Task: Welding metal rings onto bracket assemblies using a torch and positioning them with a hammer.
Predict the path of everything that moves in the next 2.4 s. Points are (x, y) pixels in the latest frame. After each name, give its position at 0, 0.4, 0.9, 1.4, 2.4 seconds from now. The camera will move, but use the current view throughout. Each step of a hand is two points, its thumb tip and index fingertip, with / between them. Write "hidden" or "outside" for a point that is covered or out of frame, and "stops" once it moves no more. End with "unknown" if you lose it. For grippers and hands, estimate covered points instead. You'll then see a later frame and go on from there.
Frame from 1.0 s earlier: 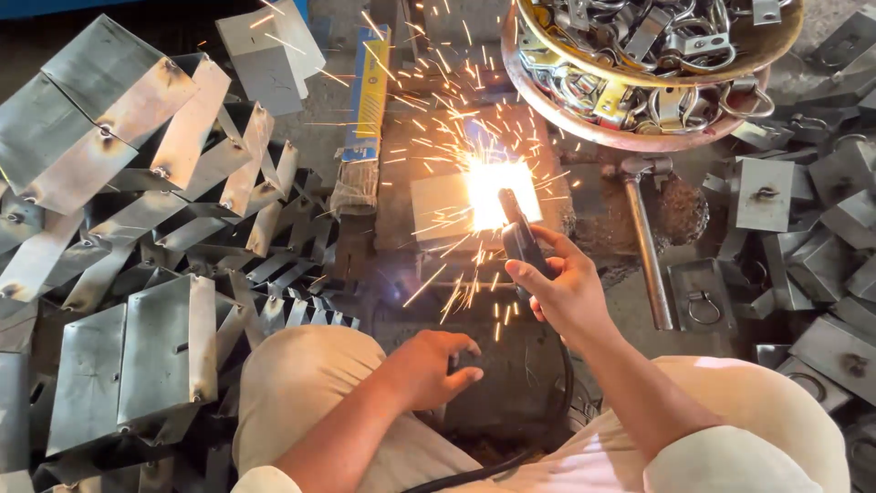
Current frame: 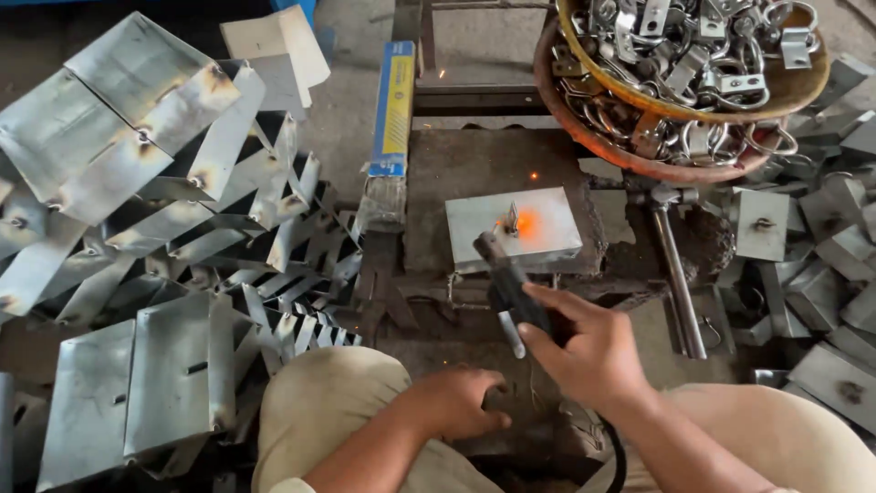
right hand: (530, 325)/(538, 280) (523, 306)/(532, 266) (522, 304)/(532, 264) (522, 309)/(527, 266) (530, 300)/(539, 264)

